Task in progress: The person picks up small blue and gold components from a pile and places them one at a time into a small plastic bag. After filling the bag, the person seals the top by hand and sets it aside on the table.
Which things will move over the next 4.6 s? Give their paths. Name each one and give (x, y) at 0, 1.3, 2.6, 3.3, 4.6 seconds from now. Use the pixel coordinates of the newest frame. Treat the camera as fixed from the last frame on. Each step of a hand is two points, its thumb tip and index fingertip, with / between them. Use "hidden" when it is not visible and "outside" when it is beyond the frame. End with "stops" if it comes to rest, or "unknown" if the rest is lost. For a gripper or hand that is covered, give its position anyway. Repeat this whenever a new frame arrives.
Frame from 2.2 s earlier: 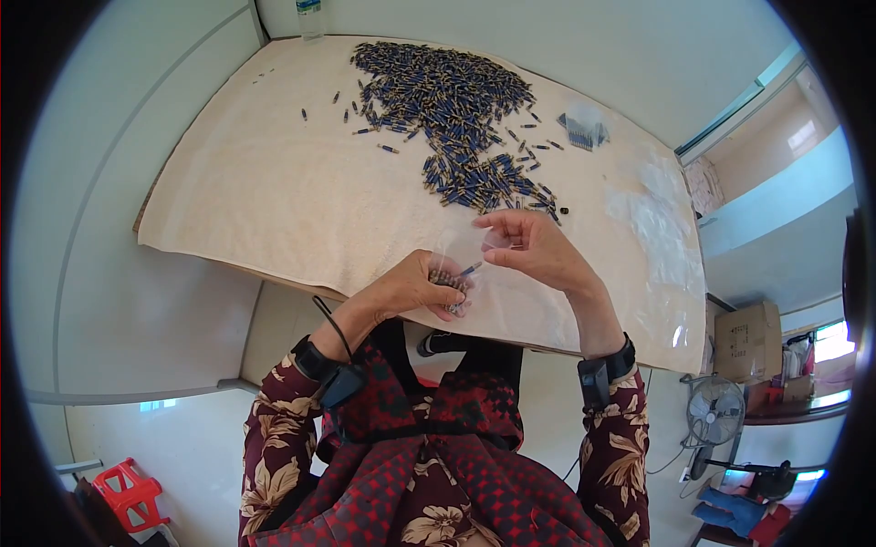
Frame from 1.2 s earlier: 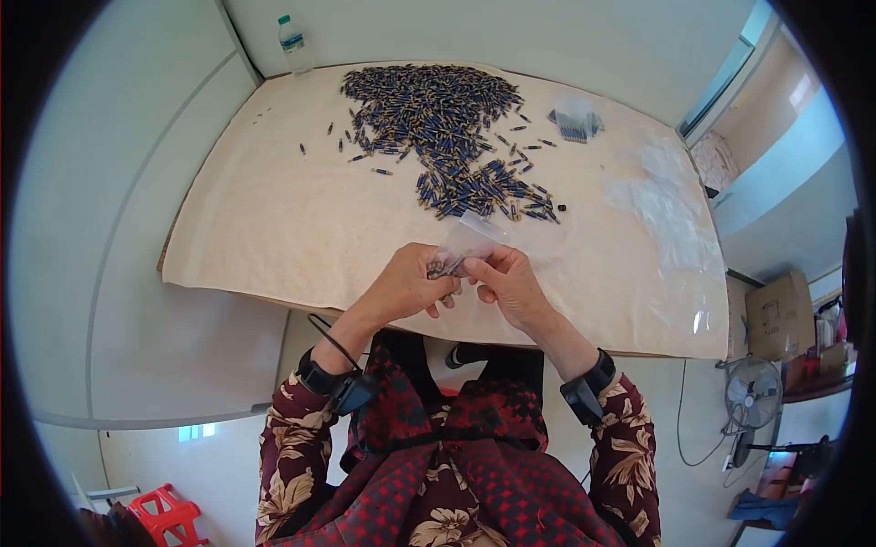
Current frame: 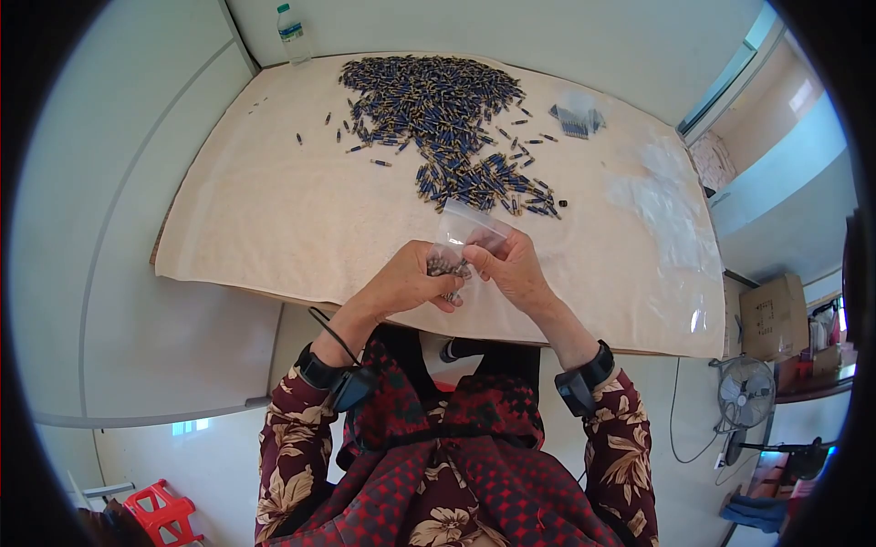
small clear zip bag of components: (461, 249) (460, 253) (470, 270) stops
single blue and gold component: hidden (458, 264) (471, 273) (482, 274) (492, 270)
left hand: (463, 280)/(466, 277) (448, 279)/(454, 276) (456, 291)/(469, 281) (461, 274)/(464, 265) (469, 262)/(474, 254)
right hand: (465, 249)/(467, 245) (470, 260)/(466, 233) (499, 260)/(499, 255) (517, 268)/(524, 272) (513, 261)/(512, 259)

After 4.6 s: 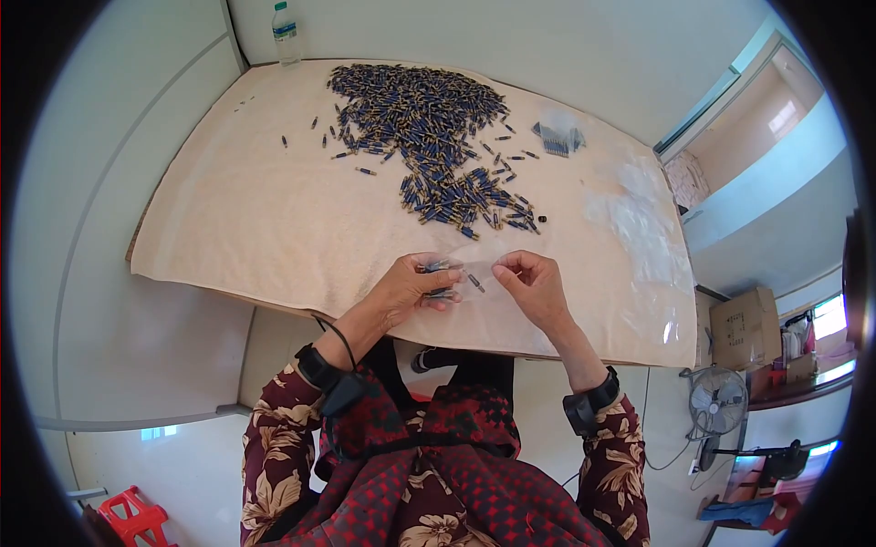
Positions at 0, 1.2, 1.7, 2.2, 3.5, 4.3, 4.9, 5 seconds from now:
single blue and gold component: (475, 282) (468, 284) (466, 291) (462, 292) (460, 289) (464, 303) (465, 294) (466, 293)
left hand: (454, 273)/(457, 265) (448, 270)/(450, 271) (447, 274)/(448, 275) (446, 272)/(446, 274) (440, 271)/(442, 272) (453, 284)/(453, 286) (458, 294)/(456, 287) (457, 295)/(457, 286)
right hand: (495, 273)/(495, 271) (486, 278)/(480, 272) (491, 279)/(488, 273) (485, 289)/(479, 281) (493, 286)/(479, 275) (475, 306)/(473, 310) stops

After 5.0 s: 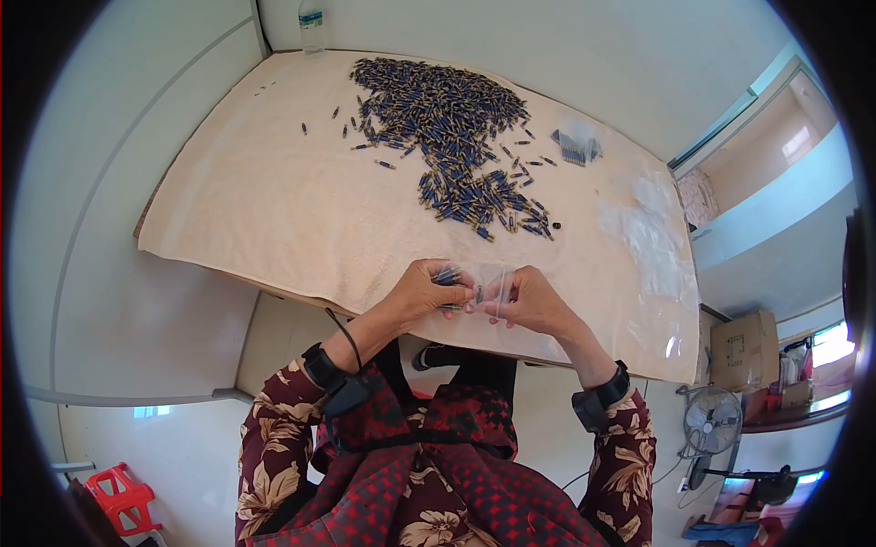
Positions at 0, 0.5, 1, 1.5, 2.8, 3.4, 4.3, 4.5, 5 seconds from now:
small clear zip bag of components: (472, 289) (470, 286) (474, 288) (471, 290) (474, 293) (464, 298) (459, 299) (458, 298) (453, 295)
single blue and gold component: (479, 293) (482, 289) (484, 293) hidden (500, 288) (486, 292) (480, 294) (479, 296) (473, 291)
left hand: (471, 294)/(471, 285) (447, 264)/(459, 266) (459, 268)/(466, 272) (452, 270)/(459, 274) (461, 275)/(467, 281) (455, 273)/(463, 280) (460, 295)/(459, 278) stops
right hand: (483, 309)/(482, 308) (490, 299)/(485, 299) (489, 300)/(487, 298) (492, 299)/(489, 299) (515, 295)/(516, 292) (496, 300)/(501, 302) (489, 306)/(493, 305) (488, 305)/(493, 305) (483, 298)/(487, 300)

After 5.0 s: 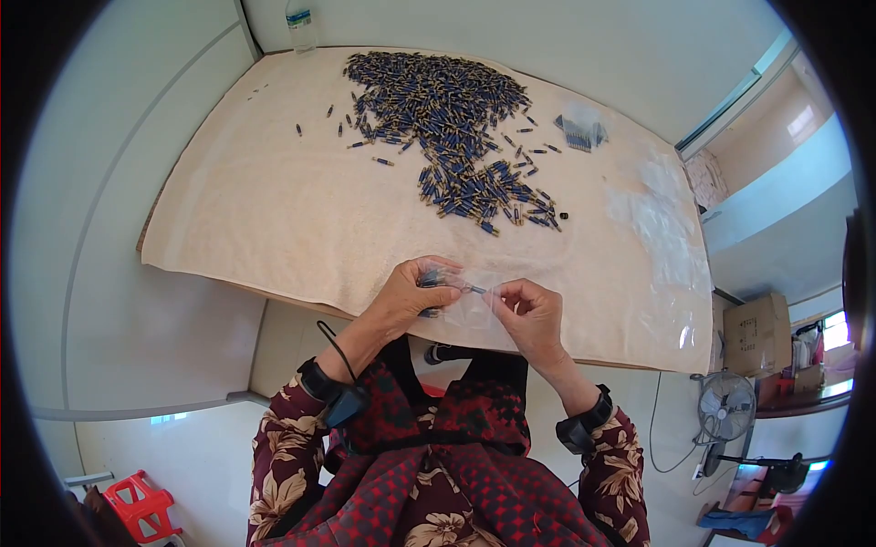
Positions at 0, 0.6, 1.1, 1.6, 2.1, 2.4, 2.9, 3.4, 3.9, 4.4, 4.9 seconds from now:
small clear zip bag of components: (457, 295) (452, 299) (452, 297) (446, 298) (443, 306) (444, 307) (441, 307) (441, 306) (448, 280) (482, 268) (491, 262)
single blue and gold component: (478, 290) (470, 296) (469, 294) (460, 291) (456, 299) (453, 302) (448, 298) hidden hidden hidden hidden
left hand: (461, 291)/(459, 278) (459, 293)/(461, 279) (462, 297)/(461, 287) (448, 302)/(455, 287) (434, 305)/(454, 290) (435, 307)/(456, 292) (431, 298)/(452, 285) (438, 298)/(455, 287) (454, 277)/(464, 263) (460, 269)/(469, 270) (467, 279)/(472, 268)
right hand: (489, 297)/(493, 299) (482, 305)/(488, 304) (477, 303)/(481, 301) (477, 302)/(477, 295) (474, 310)/(476, 301) (470, 311)/(471, 303) (471, 304)/(472, 296) (471, 303)/(472, 289) (503, 277)/(501, 271) (506, 252)/(497, 259) (496, 252)/(487, 256)

